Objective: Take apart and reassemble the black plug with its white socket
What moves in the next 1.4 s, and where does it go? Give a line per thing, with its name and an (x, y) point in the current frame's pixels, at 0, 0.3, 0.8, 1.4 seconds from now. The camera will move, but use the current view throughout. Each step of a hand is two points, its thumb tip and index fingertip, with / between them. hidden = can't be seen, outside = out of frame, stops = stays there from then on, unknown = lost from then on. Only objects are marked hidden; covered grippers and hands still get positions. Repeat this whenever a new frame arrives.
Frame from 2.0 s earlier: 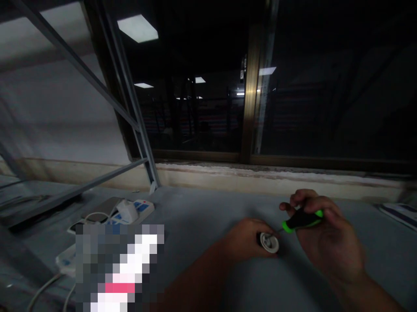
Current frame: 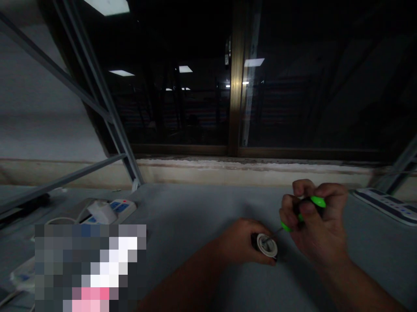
right hand: (309, 202)/(319, 195) (310, 193)/(292, 189) (317, 192)/(300, 190) (327, 190)/(307, 193)

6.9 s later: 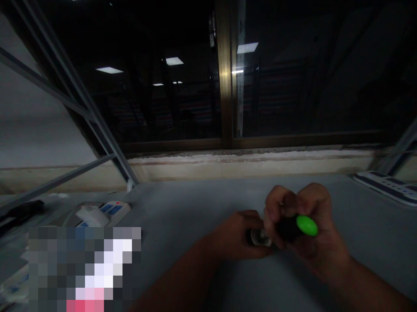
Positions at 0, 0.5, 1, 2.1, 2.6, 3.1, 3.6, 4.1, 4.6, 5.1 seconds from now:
green and black screwdriver: (289, 229) (297, 232) (297, 225) (283, 227) (318, 191) (283, 196) (264, 210) (267, 205) (272, 203) (273, 202)
black plug: (251, 237) (251, 235) (251, 236) (252, 235) (265, 233) (258, 222) (255, 214) (257, 211) (260, 208) (256, 208)
white round socket: (260, 237) (260, 238) (260, 236) (258, 238) (254, 231) (248, 220) (243, 214) (233, 209) (231, 211) (232, 213)
left hand: (274, 258)/(270, 246) (275, 259)/(272, 244) (276, 260)/(275, 243) (272, 258)/(270, 242) (264, 243)/(265, 235) (257, 231)/(255, 221) (250, 223)/(248, 212) (237, 215)/(239, 203) (236, 215)/(235, 201) (247, 223)/(251, 211)
right hand: (310, 242)/(304, 218) (344, 222)/(297, 215) (332, 199)/(303, 200) (303, 206)/(265, 213) (343, 161)/(322, 173) (268, 204)/(269, 194) (257, 224)/(252, 212) (263, 217)/(258, 211) (265, 214)/(259, 208) (261, 214)/(256, 206)

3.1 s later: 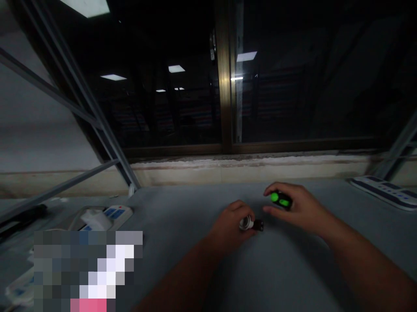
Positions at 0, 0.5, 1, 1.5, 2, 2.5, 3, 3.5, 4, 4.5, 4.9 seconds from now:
green and black screwdriver: (280, 200) (263, 214) (265, 208) (270, 207) (271, 206) (271, 207) (273, 205) (272, 203) (272, 203) (301, 195) (291, 199)
black plug: (257, 225) (254, 218) (256, 215) (259, 212) (255, 211) (253, 212) (251, 211) (245, 210) (247, 207) (255, 226) (258, 241)
white round socket: (246, 223) (242, 217) (232, 212) (230, 212) stops
left hand: (256, 234)/(254, 224) (249, 227)/(247, 215) (237, 219)/(239, 206) (236, 219)/(234, 205) (246, 226)/(250, 215) (251, 220)/(250, 208) (249, 218)/(249, 207) (246, 221)/(251, 206) (249, 220)/(249, 201) (255, 240)/(262, 223) (261, 258)/(270, 243)
right hand: (266, 208)/(267, 198) (256, 228)/(251, 216) (262, 220)/(257, 215) (263, 218)/(257, 211) (259, 218)/(255, 210) (258, 219)/(254, 211) (259, 217)/(258, 208) (259, 209)/(258, 207) (263, 208)/(260, 206) (299, 172)/(298, 174) (309, 172)/(304, 178)

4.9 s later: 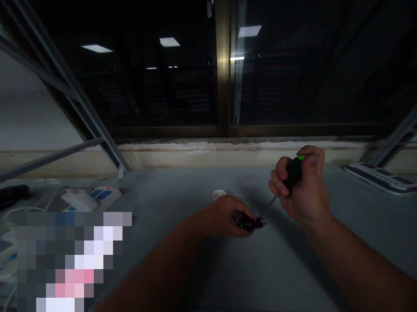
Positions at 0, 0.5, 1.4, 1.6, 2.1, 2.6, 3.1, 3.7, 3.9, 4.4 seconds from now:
green and black screwdriver: (287, 180) (283, 183) (278, 186) (270, 189) (277, 187) (277, 194) (278, 194) (281, 192) (271, 190) (270, 188)
left hand: (250, 238)/(260, 224) (254, 238)/(260, 225) (255, 238)/(260, 225) (255, 238)/(260, 225) (255, 239)/(260, 226) (258, 243)/(262, 228) (259, 242)/(262, 229) (257, 238)/(262, 227) stops
right hand: (310, 150)/(302, 158) (299, 155)/(295, 162) (294, 160)/(288, 167) (283, 164)/(282, 168) (303, 159)/(288, 166) (305, 170)/(289, 168) (294, 163)/(281, 173) (308, 154)/(287, 170) (294, 162)/(286, 165) (291, 159)/(280, 166)

